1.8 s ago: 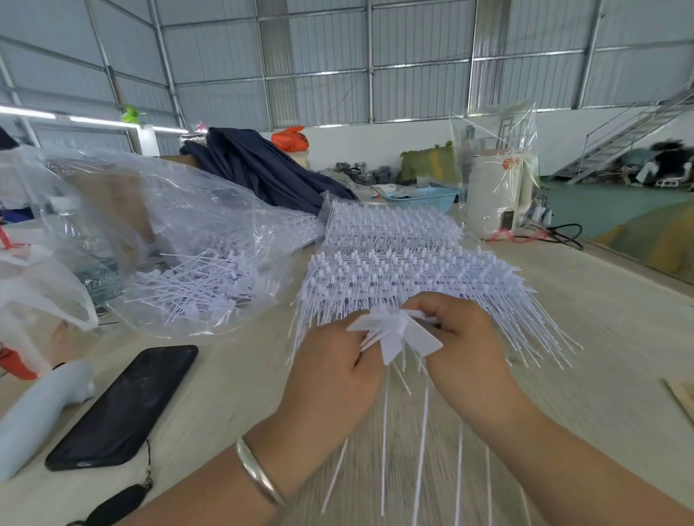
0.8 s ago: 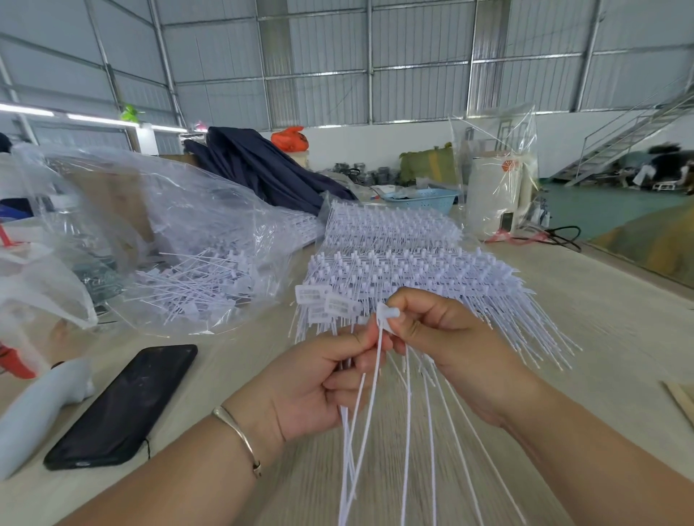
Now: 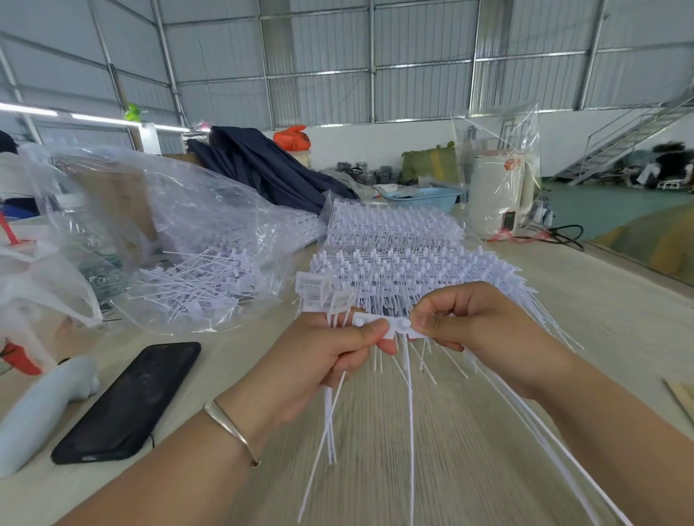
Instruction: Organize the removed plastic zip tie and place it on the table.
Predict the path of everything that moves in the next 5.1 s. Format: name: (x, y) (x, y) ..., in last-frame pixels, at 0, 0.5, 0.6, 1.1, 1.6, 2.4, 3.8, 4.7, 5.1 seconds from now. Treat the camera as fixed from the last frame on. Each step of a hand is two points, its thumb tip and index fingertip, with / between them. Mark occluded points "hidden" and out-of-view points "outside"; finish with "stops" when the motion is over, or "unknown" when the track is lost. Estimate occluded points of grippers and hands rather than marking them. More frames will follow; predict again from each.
bunch of separate white zip ties: (326, 300) (351, 318) (344, 320) (334, 302) (314, 297) (358, 316) (338, 304) (348, 318) (329, 298)
short strip of white zip ties: (418, 333) (444, 359) (471, 341) (430, 324) (408, 317) (422, 324) (422, 331) (461, 347) (447, 312)
left hand: (391, 323)/(392, 348) (397, 363)/(393, 387) (388, 366)/(381, 387) (372, 308)/(353, 338) (373, 316)/(366, 316) (373, 311)/(352, 350) (384, 319)/(399, 343) (380, 335)/(389, 361) (368, 301)/(357, 340)
right hand: (403, 316)/(408, 337) (419, 350)/(428, 365) (446, 337)/(450, 345) (408, 302)/(422, 322) (397, 319)/(400, 320) (402, 314)/(399, 327) (411, 307)/(414, 332) (423, 332)/(433, 345) (439, 295)/(442, 316)

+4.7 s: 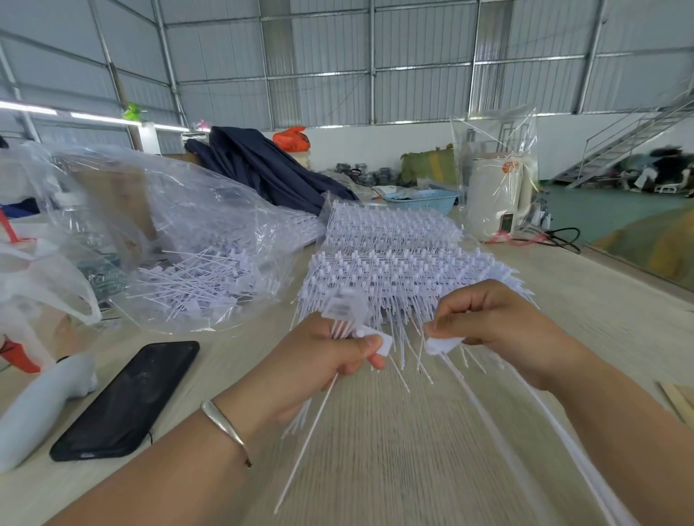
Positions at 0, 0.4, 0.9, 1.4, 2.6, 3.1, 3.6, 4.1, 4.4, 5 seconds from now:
bunch of separate white zip ties: (346, 318) (327, 298) (332, 297) (332, 297) (329, 297) (336, 310) (327, 297) (349, 300) (343, 297) (362, 318)
short strip of white zip ties: (458, 347) (444, 312) (412, 327) (410, 326) (406, 318) (397, 327) (407, 322) (412, 323) (412, 323) (436, 357)
left hand: (378, 334)/(386, 360) (366, 301)/(355, 340) (389, 310)/(380, 329) (370, 313)/(366, 348) (369, 303)/(386, 325) (390, 323)/(407, 343) (378, 314)/(378, 332) (380, 310)/(378, 351) (385, 318)/(392, 333) (397, 360)/(391, 377)
right hand: (420, 331)/(430, 345) (436, 295)/(439, 316) (399, 331)/(384, 313) (401, 319)/(407, 330) (412, 311)/(396, 315) (385, 323)/(394, 343) (401, 314)/(411, 320) (404, 305)/(406, 317) (412, 315)/(404, 319) (422, 362)/(427, 362)

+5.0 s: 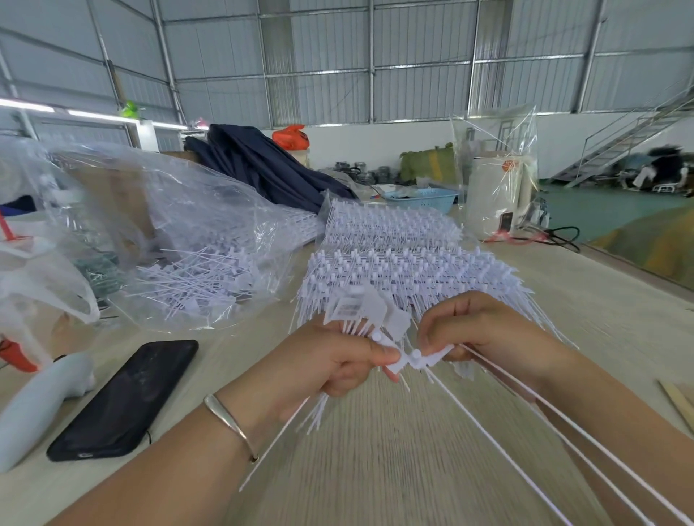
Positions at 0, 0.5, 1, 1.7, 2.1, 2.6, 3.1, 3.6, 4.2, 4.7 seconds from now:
bunch of separate white zip ties: (362, 317) (340, 292) (328, 294) (375, 303) (324, 292) (331, 299) (349, 304) (356, 310) (339, 299) (338, 293)
short strip of white zip ties: (437, 356) (427, 317) (397, 324) (410, 327) (399, 319) (406, 332) (420, 342) (461, 358) (428, 333) (405, 322)
left hand: (398, 359)/(392, 376) (381, 316)/(353, 331) (382, 322)/(375, 331) (392, 303)/(361, 349) (381, 297)/(371, 338) (398, 323)/(395, 342) (400, 337)/(401, 357) (405, 354)/(401, 370) (374, 304)/(359, 345) (387, 321)/(372, 336)
right hand: (424, 361)/(428, 361) (439, 327)/(423, 332) (404, 337)/(392, 330) (403, 318)/(403, 332) (397, 320)/(393, 331) (414, 335)/(403, 344) (425, 345)/(419, 356) (454, 356)/(448, 370) (435, 357)/(420, 349) (409, 342)/(405, 332)

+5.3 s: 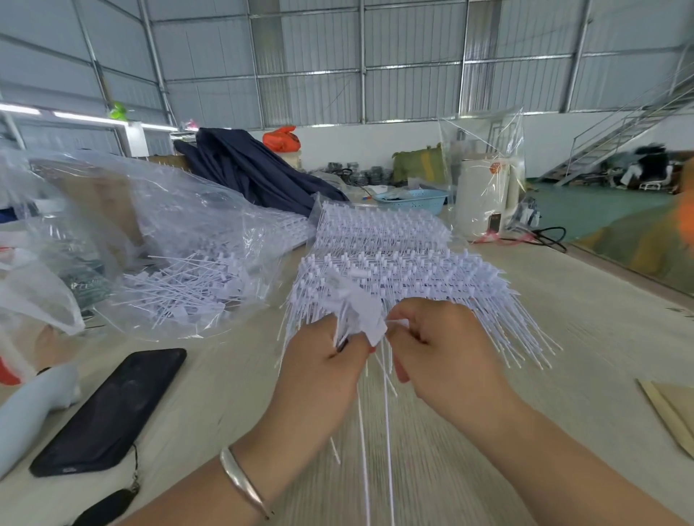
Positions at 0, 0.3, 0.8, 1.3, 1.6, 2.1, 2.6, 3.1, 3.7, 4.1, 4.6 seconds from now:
bunch of separate white zip ties: (352, 306) (339, 306) (322, 300) (318, 297) (353, 304) (321, 297) (320, 298) (306, 293) (311, 299) (323, 296) (307, 260)
short strip of white zip ties: (390, 328) (389, 322) (382, 316) (378, 314) (395, 319) (384, 310) (384, 317) (458, 289) (403, 299) (380, 304) hidden
left hand: (368, 327)/(355, 353) (386, 317)/(378, 344) (384, 317)/(383, 342) (370, 311)/(374, 338) (370, 314)/(353, 355) (370, 305)/(377, 337) (372, 313)/(375, 350) (356, 319)/(345, 352) (356, 289)/(346, 336) (386, 317)/(387, 342) (347, 282)/(340, 278)
right hand: (393, 322)/(387, 348) (393, 315)/(387, 333) (388, 323)/(373, 319) (389, 317)/(387, 317) (387, 307)/(381, 326) (390, 300)/(378, 311) (390, 304)/(393, 324) (447, 286)/(456, 303) (407, 300)/(411, 306) (384, 317)/(389, 319) (392, 309)/(374, 318)

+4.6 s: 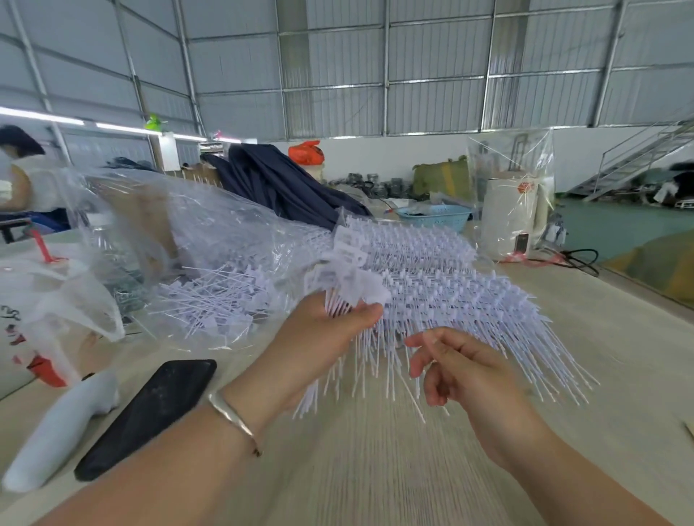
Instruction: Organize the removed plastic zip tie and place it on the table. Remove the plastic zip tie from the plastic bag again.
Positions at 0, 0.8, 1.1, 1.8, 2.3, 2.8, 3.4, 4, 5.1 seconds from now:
bunch of separate white zip ties: (342, 284) (234, 289) hidden hidden hidden hidden hidden hidden hidden
long strip of white zip ties: hidden hidden hidden hidden hidden (430, 318) (409, 248) (469, 262) (501, 311)
long strip of white zip ties: hidden hidden hidden hidden hidden (429, 322) (409, 252) (421, 261) (481, 387)
left hand: (381, 308)/(373, 302) (208, 282)/(211, 255) (244, 265)/(249, 265) (345, 311)/(328, 309) (328, 294)/(318, 307) (315, 302)/(315, 305) (370, 299)/(365, 293) (364, 427)/(361, 419) (410, 368)/(420, 347)
right hand: (425, 337)/(406, 345) (395, 369)/(385, 376) (393, 371)/(389, 384) (410, 366)/(411, 381) (408, 367)/(411, 385) (408, 371)/(409, 387) (439, 336)/(437, 329) (499, 278)/(443, 290) (444, 314)/(432, 348)

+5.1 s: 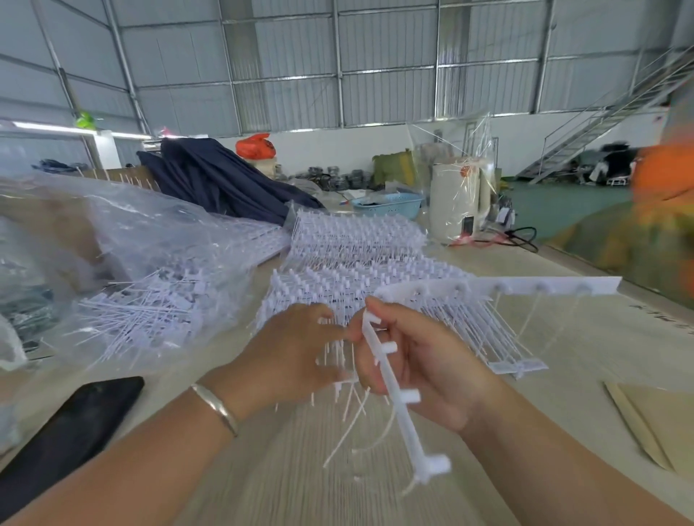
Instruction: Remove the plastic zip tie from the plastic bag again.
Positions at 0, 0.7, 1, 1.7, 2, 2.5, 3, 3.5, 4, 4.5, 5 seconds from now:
long strip of white zip ties: (418, 295) (404, 281) (368, 291) (366, 311) (360, 334) (407, 371) (420, 362) (440, 374) (425, 371) (433, 383) (442, 383)
long strip of white zip ties: (423, 371) (397, 380) stops
left hand: (349, 361)/(359, 338) (300, 318)/(323, 305) (284, 340)/(321, 327) (294, 355)/(297, 349) (293, 364)/(296, 363) (328, 368)/(330, 357) (310, 365)/(312, 371) (336, 357)/(323, 377) (322, 348)/(322, 360) (323, 337)/(321, 359) (317, 359)/(323, 376)
right hand: (361, 304)/(351, 340) (372, 301)/(388, 342) (363, 320)/(350, 335) (376, 305)/(359, 333) (367, 311)/(379, 298) (316, 367)/(311, 340) (344, 351)/(337, 350) (354, 351)/(344, 360) (330, 348)/(321, 355) (330, 343)/(330, 346) (343, 356)/(327, 355)

